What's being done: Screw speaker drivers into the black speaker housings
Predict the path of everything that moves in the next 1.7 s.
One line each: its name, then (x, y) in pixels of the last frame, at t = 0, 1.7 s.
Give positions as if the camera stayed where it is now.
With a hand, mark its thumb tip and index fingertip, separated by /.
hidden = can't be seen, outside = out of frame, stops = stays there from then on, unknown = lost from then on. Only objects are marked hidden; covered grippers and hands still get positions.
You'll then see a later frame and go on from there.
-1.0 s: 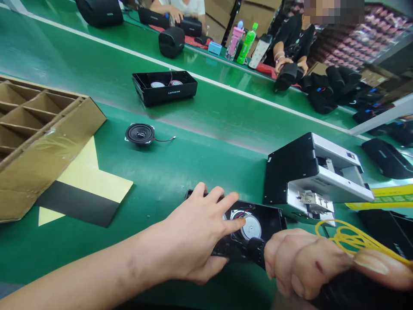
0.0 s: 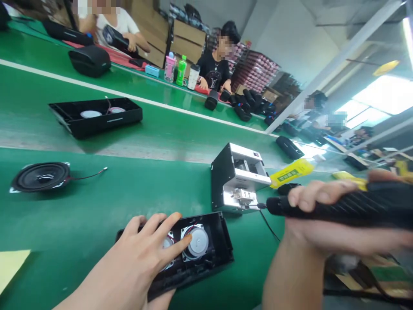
left hand: (162, 278)/(191, 240) (147, 291)/(169, 254)

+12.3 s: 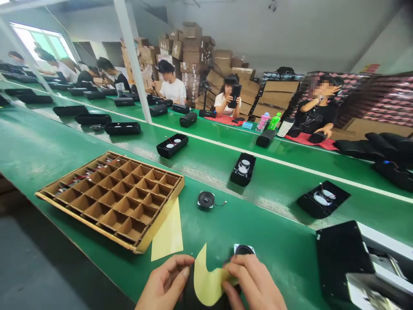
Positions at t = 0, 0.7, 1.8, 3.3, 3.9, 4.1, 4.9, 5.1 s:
yellow backing sheet with black foam strips: (205, 282) (184, 290) (191, 260) (172, 248) stops
thin black foam strip: hidden hidden (308, 233) hidden (271, 254) (259, 260) (256, 263) (255, 263)
speaker driver with red wire: (245, 253) (245, 253) (245, 253) (245, 253) (247, 270) (242, 271) (253, 281) (253, 281)
left hand: (187, 269)/(188, 265) (177, 269)/(181, 269) (164, 238)/(168, 233) (214, 242)/(218, 234) (243, 265)/(245, 265) (245, 267)/(248, 269) (257, 273)/(255, 285) (257, 274)/(255, 286)
right hand: (230, 273)/(225, 262) (185, 271)/(181, 269) (271, 253)/(262, 227) (253, 269)/(243, 273) (273, 254)/(263, 252) (260, 259)/(260, 267) (256, 262)/(256, 268) (256, 262)/(255, 268)

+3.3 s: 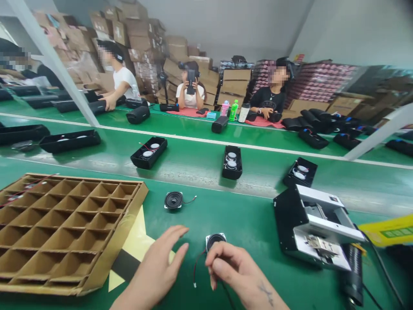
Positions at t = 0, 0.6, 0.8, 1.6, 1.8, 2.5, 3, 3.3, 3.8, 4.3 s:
thin black foam strip: hidden (234, 237) (225, 246) (223, 249) (222, 249) (223, 247) (227, 253) stops
speaker driver with red wire: (216, 245) (218, 257) (213, 261) (222, 267) (222, 266) (223, 264) (224, 269) (222, 271) (220, 269) (219, 268)
left hand: (182, 244)/(187, 233) (215, 254)/(217, 253) (215, 257)/(219, 257) (224, 259)/(224, 271) (224, 260)/(224, 271) (223, 250)/(225, 272) (220, 253)/(227, 261) (218, 252)/(223, 265) (216, 251)/(222, 264) (217, 250)/(217, 266)
right hand: (212, 262)/(206, 268) (234, 236)/(228, 237) (225, 245)/(227, 252) (222, 249)/(223, 254) (222, 248)/(223, 254) (223, 248)/(222, 251) (230, 250)/(234, 260) (228, 251)/(231, 261) (230, 251)/(233, 265) (228, 252)/(229, 266)

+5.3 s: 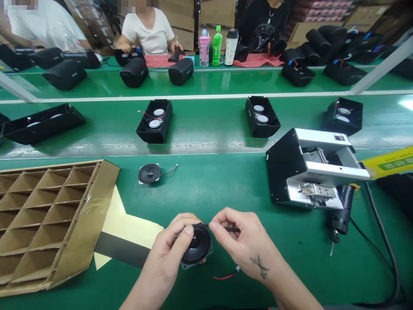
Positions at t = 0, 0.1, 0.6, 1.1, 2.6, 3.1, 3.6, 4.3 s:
thin black foam strip: (208, 225) (209, 225) (208, 227) (206, 228) (202, 208) (204, 239) (203, 243) (211, 245)
speaker driver with red wire: (196, 243) (196, 243) (196, 244) (194, 245) (191, 248) (191, 258) (191, 273) (198, 271)
left hand: (194, 226)/(208, 227) (194, 226)/(206, 228) (197, 226)/(201, 236) (200, 226)/(199, 236) unknown
right hand: (211, 224)/(215, 237) (211, 224)/(214, 238) (210, 227)/(212, 238) (209, 229)/(209, 239) (197, 220)/(203, 233) (201, 232)/(201, 230) (208, 237)/(215, 247) (221, 235)/(228, 253)

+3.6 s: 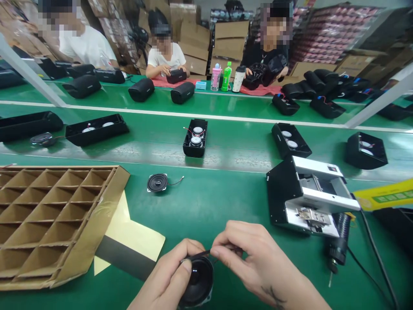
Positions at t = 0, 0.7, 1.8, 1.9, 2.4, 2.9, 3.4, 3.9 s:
thin black foam strip: (206, 253) (214, 257) (214, 258) (213, 259) (212, 258) (211, 264) stops
speaker driver with red wire: (196, 280) (201, 280) (204, 280) (203, 280) (201, 284) (204, 291) (205, 290) (207, 287)
left hand: (195, 254)/(207, 262) (200, 256)/(209, 267) (207, 255)/(207, 268) (207, 255)/(205, 268) (199, 260)/(205, 259) (202, 263)/(212, 280) (206, 263)/(210, 281) (206, 258)/(209, 272)
right hand: (212, 248)/(217, 258) (223, 248)/(229, 266) (219, 255)/(220, 272) (219, 256)/(219, 271) (219, 257)/(218, 256) (219, 255)/(228, 271) (217, 258)/(225, 273) (217, 260)/(222, 274)

